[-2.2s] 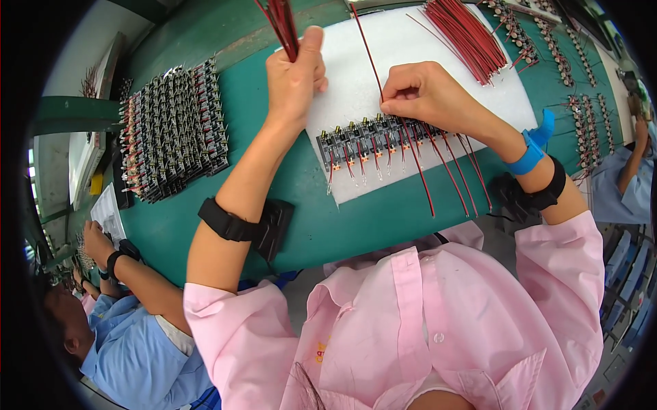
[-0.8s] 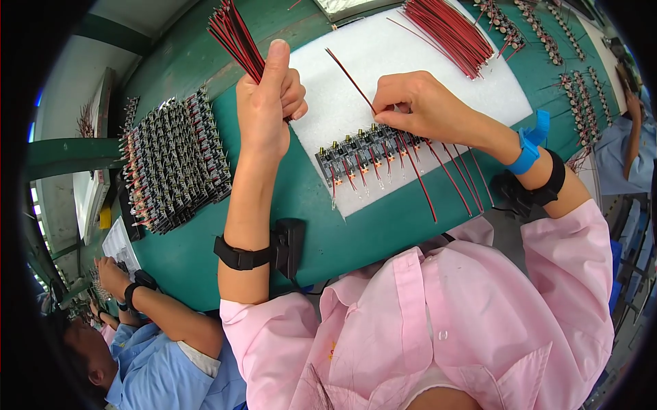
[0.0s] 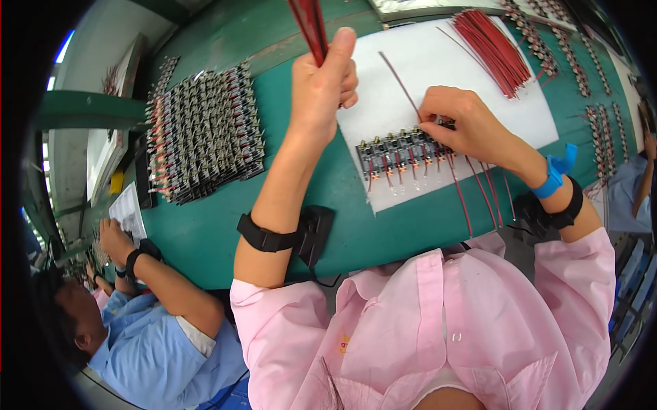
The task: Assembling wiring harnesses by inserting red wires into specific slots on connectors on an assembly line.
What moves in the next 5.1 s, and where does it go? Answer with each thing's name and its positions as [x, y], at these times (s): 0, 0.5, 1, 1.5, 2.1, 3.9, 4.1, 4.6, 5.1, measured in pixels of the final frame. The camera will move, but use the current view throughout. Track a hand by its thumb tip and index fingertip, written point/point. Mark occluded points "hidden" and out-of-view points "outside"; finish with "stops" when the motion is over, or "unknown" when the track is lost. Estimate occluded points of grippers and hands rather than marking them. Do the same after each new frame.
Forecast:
bundle of red and black wires: [312, 29] [326, 43] [317, 37] [317, 41] hidden [311, 32] [312, 34] [299, 31] outside
single red and black wire: [401, 86] [403, 75] [413, 70] [406, 74] [408, 100] [408, 76] [408, 75] [423, 124] [403, 200]
left hand: [350, 29]/[332, 75] [348, 32]/[354, 72] [349, 28]/[328, 78] [350, 28]/[329, 78] unknown
right hand: [427, 124]/[432, 120] [430, 123]/[436, 117] [427, 121]/[434, 116] [425, 120]/[430, 115] [427, 127]/[430, 121] [426, 120]/[432, 115] [427, 121]/[432, 116] [431, 129]/[431, 122] [463, 105]/[457, 102]

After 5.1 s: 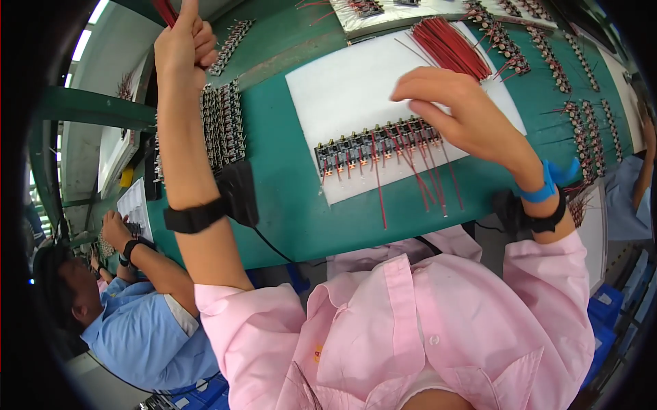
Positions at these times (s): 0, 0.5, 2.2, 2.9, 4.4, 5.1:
bundle of red and black wires: [165, 12] [217, 37] [142, 130] [220, 76] [280, 57] [327, 42]
narrow circuit board strip: [230, 46] [230, 46] [149, 145] hidden hidden hidden
left hand: outside/[187, 37] [217, 54]/[207, 55] [152, 154]/[145, 160] [239, 75]/[258, 85] [289, 49]/[315, 50] [353, 71]/[351, 79]
right hand: [418, 107]/[411, 104] [470, 186]/[467, 184] [472, 175]/[469, 173] [453, 110]/[452, 113] [308, 58]/[317, 61] [360, 51]/[368, 59]

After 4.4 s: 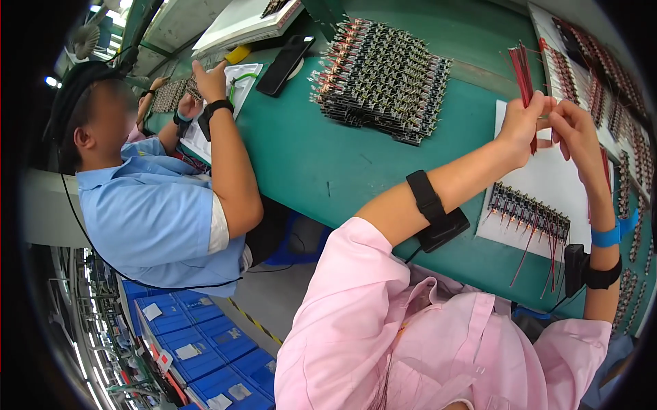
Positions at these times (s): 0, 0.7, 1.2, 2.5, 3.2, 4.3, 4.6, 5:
bundle of red and black wires: [525, 84] [576, 121] [552, 123] [541, 137] [523, 113] [515, 98] [513, 93] [510, 93]
single red and black wire: hidden hidden [596, 151] [551, 162] [544, 155] [548, 160] [544, 172] [534, 194]
left hand: [537, 88]/[552, 107] [577, 157]/[569, 157] [563, 161]/[555, 165] [533, 167]/[522, 163] [543, 138]/[526, 139] unknown
right hand: [550, 111]/[550, 117] [587, 147]/[584, 154] [570, 152]/[567, 161] [529, 182]/[531, 184] [526, 189]/[529, 191] [526, 189]/[530, 189] [526, 192]/[529, 190] [527, 200]/[531, 197]

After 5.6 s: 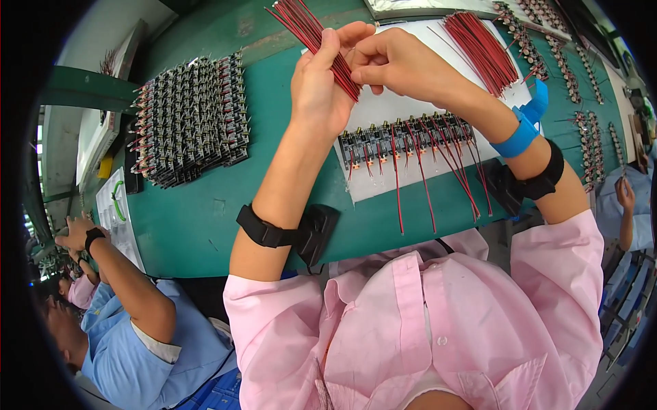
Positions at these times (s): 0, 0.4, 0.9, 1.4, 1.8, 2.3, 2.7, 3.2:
bundle of red and black wires: [316, 43] [304, 48] [309, 42] [350, 47] [359, 57] [267, 53] [222, 53] hidden
single red and black wire: hidden [346, 41] [358, 42] [379, 40] [393, 54] [378, 65] stops
left hand: [331, 29]/[368, 31] [317, 37]/[345, 44] [345, 57]/[343, 74] [374, 82]/[366, 89] [370, 96]/[356, 98] [312, 32]/[308, 69] [245, 29]/[252, 74] unknown
right hand: [355, 71]/[358, 79] [368, 74]/[373, 83] [362, 81]/[369, 87] [376, 72]/[382, 79] [381, 94]/[385, 95] [385, 116]/[390, 115] stops

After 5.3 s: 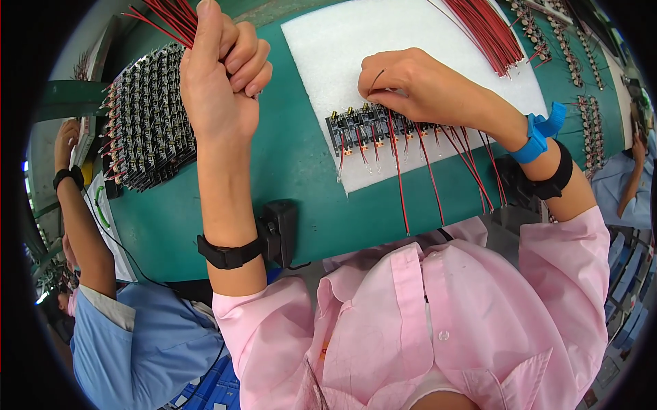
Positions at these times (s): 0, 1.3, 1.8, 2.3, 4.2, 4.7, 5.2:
single red and black wire: [375, 82] [356, 88] [362, 100] [360, 102] [364, 69] stops

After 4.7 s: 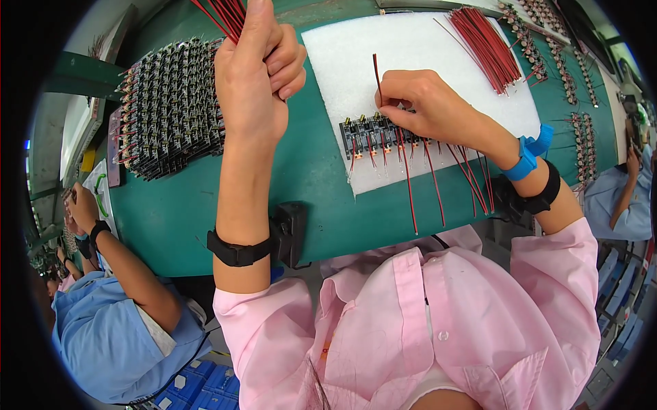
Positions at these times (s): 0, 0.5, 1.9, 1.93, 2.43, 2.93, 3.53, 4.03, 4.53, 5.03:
bundle of red and black wires: hidden hidden outside [292, 1] [307, 1] [319, 2] [321, 4] [319, 6] [322, 12] [332, 11]
single red and black wire: [378, 82] [378, 85] [353, 51] [352, 53] [359, 62] [361, 81] [362, 76] [363, 72] [364, 60] [381, 73]
right hand: [387, 109]/[388, 104] [387, 109]/[388, 105] [370, 89]/[373, 86] [371, 90]/[374, 87] [381, 93]/[376, 91] [377, 94]/[377, 90] unknown

